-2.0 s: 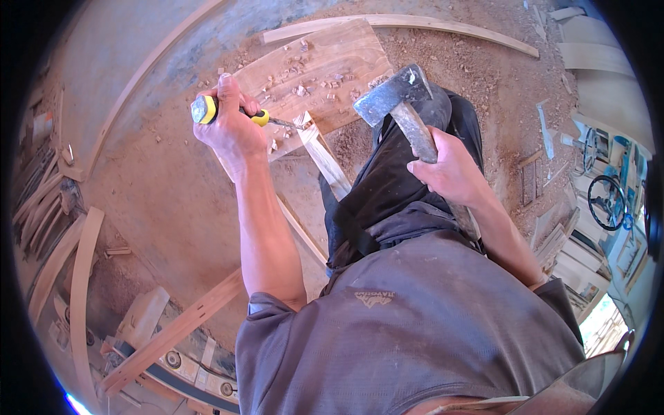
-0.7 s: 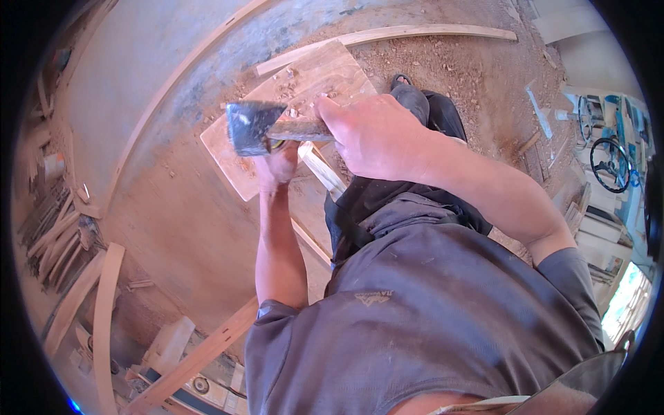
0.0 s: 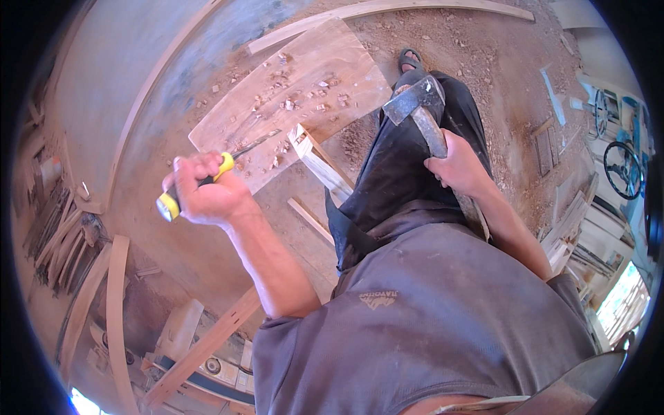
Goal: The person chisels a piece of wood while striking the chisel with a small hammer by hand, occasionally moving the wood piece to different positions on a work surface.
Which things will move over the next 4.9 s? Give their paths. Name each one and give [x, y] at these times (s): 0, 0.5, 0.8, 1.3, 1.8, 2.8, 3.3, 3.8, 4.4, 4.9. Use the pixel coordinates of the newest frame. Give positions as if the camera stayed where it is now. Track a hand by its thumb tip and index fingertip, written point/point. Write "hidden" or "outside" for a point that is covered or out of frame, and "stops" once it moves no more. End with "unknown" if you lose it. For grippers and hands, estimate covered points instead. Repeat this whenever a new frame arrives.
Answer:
yellow and black handled chisel: [216, 170] [231, 167] [231, 167] [245, 127] [256, 146] [219, 157] [239, 164] [302, 174] [283, 153] [258, 161]
hatchet-style hammer with wooden handle: [427, 127] [387, 126] [388, 127] [333, 72] [259, 147] [418, 138] [399, 135] [404, 106] [347, 132] [331, 171]
left hand: [185, 163]/[190, 180] [210, 152]/[212, 166] [218, 149]/[214, 163] [273, 102]/[266, 119] [290, 123]/[277, 125] [203, 143]/[194, 139] [229, 144]/[227, 157] [317, 146]/[311, 152] [314, 127]/[310, 136] [309, 139]/[312, 136]
right hand: [430, 162]/[430, 148] [405, 161]/[406, 142] [400, 162]/[401, 135] [340, 145]/[338, 99] [332, 161]/[324, 136] [423, 172]/[425, 155] [413, 167]/[415, 152] [382, 162]/[378, 131] [392, 157]/[384, 126] [378, 178]/[370, 158]

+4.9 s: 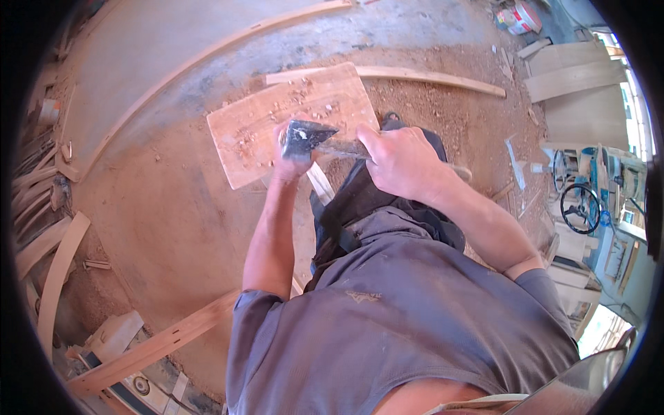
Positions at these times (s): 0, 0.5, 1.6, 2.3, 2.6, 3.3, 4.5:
yellow and black handled chisel: [285, 125] [267, 116] [288, 133] [253, 111] [257, 121] [267, 129] [337, 131]
hatchet-style hammer with wooden handle: [337, 147] [409, 170] [329, 109] [380, 173] [382, 168] [381, 168] [429, 148]
left hand: [319, 133]/[322, 131] [290, 95]/[285, 106] [312, 123]/[308, 118] [254, 104]/[232, 88] [252, 102]/[244, 105] [262, 115]/[255, 120] [343, 120]/[338, 124]
right hand: [371, 157]/[368, 143] [408, 197]/[410, 187] [373, 135]/[369, 112] [388, 198]/[387, 187] [388, 192]/[388, 187] [388, 190]/[384, 183] [406, 168]/[413, 160]

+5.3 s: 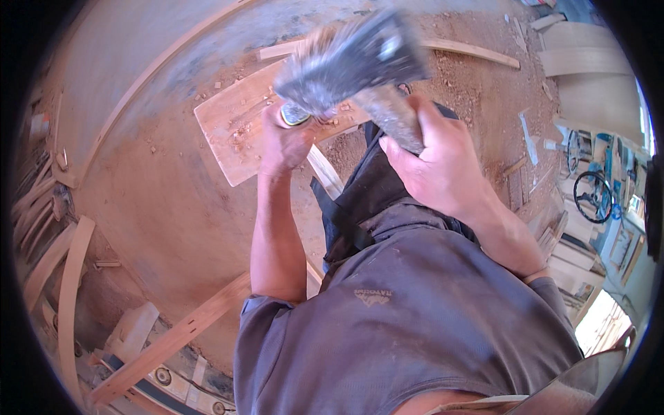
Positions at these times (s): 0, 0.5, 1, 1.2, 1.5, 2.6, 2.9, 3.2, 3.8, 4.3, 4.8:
yellow and black handled chisel: [295, 114] [265, 137] [261, 133] [264, 132] [279, 109] [262, 134] [263, 127] [263, 124] [279, 106] [294, 101] [288, 107]
hatchet-style hammer with wooden handle: [376, 95] [386, 139] [398, 155] [398, 149] [393, 112] [398, 148] [390, 152] [387, 142] [403, 108] [379, 83] [350, 77]
left hand: [329, 115]/[326, 99] [277, 115]/[274, 126] [261, 112]/[257, 123] [268, 111]/[263, 120] [301, 93]/[299, 99] [270, 104]/[270, 119] [259, 104]/[253, 116] [267, 103]/[260, 114] [306, 90]/[301, 101] [323, 91]/[318, 93] [320, 97]/[311, 108]
right hand: [383, 140]/[391, 113] [399, 175]/[404, 154] [409, 186]/[411, 167] [407, 179]/[410, 161] [399, 153]/[406, 130] [406, 180]/[409, 165] [402, 182]/[402, 164] [399, 174]/[400, 155] [407, 147]/[410, 125] [404, 130]/[410, 107] [386, 134]/[393, 103]

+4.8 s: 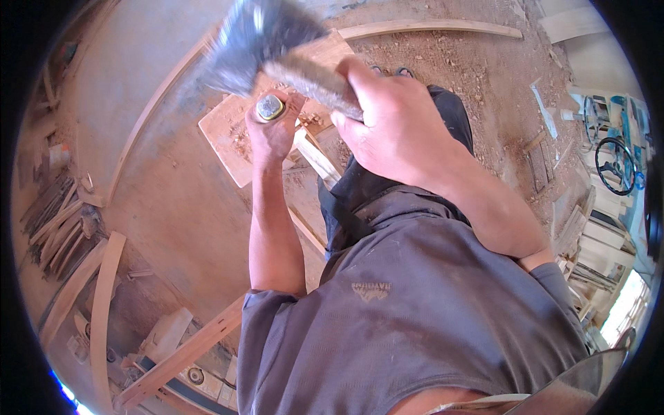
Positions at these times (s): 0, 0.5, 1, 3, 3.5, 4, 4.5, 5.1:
yellow and black handled chisel: [272, 109] [254, 134] [245, 136] [242, 144] [263, 121] [255, 125] [245, 130] [241, 121]
hatchet-style hammer with wooden handle: [296, 73] [374, 107] [378, 119] [376, 131] [355, 40] [268, 109] [400, 133] [400, 125]
left hand: [299, 95]/[293, 106] [255, 119]/[250, 126] [234, 118]/[230, 123] [239, 122]/[238, 136] [279, 101]/[277, 110] [289, 99]/[286, 103] [266, 107]/[261, 112] [232, 109]/[234, 116]
right hand: [343, 117]/[342, 86] [387, 142]/[391, 126] [389, 151]/[393, 137] [391, 159]/[394, 145] [353, 92]/[358, 64] [335, 125]/[324, 98] [407, 159]/[412, 148] [408, 153]/[407, 145]

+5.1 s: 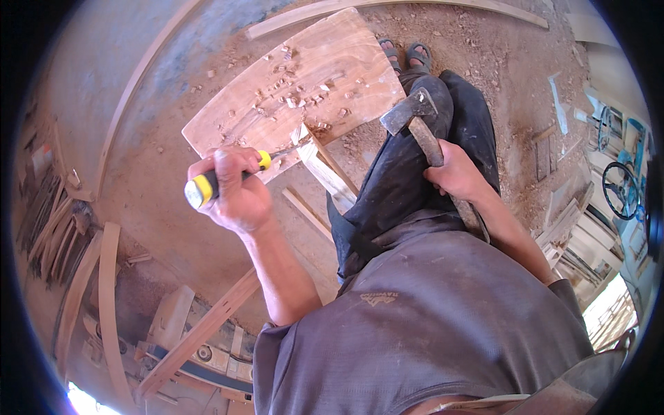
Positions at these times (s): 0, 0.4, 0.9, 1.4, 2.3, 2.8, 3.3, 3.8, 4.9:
yellow and black handled chisel: [237, 172] [249, 207] [356, 183] [356, 157] [329, 153] [217, 187] [294, 178] hidden [282, 176]
hatchet-style hammer with wooden handle: [423, 136] [424, 139] [425, 142] [492, 121] [422, 146] [460, 158] [441, 142] [357, 187] [429, 142]
left hand: [220, 158]/[225, 163] [258, 173]/[256, 184] [374, 157]/[361, 169] [364, 138]/[358, 147] [353, 145]/[342, 149] [229, 153]/[221, 175] [315, 146]/[308, 159] [326, 147]/[317, 146] [304, 148]/[300, 157]
right hand: [429, 172]/[427, 158] [431, 173]/[432, 159] [431, 181]/[430, 163] [465, 171]/[475, 157] [428, 194]/[435, 160] [454, 198]/[459, 181] [439, 184]/[444, 157] [409, 190]/[404, 176] [429, 183]/[436, 157]

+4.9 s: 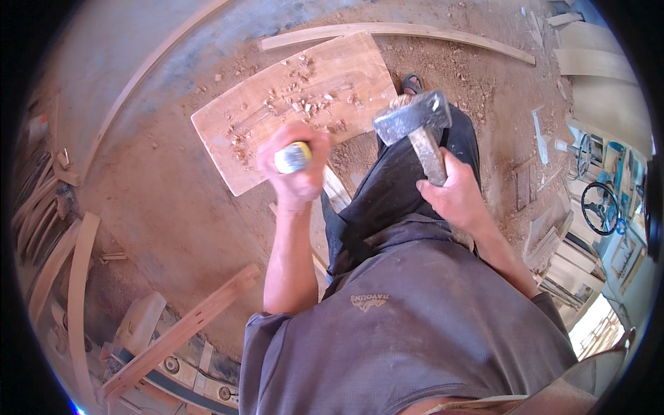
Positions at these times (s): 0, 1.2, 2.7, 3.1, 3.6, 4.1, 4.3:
yellow and black handled chisel: [295, 157] [254, 145] [354, 140] [354, 140] [302, 170] [361, 163] [367, 163]
hatchet-style hammer with wooden handle: [424, 145] [422, 174] [517, 180] [547, 217] [453, 167] stops
left hand: [318, 134]/[314, 140] [252, 124]/[238, 129] [363, 125]/[357, 133] [362, 127]/[354, 133] [334, 145]/[327, 157] [370, 142]/[363, 156] [377, 152]/[373, 157]
right hand: [423, 181]/[429, 159] [429, 209]/[432, 191] [446, 175]/[457, 172] [443, 189]/[452, 181] [443, 200]/[451, 185] [448, 206]/[454, 190] [447, 206]/[452, 189]

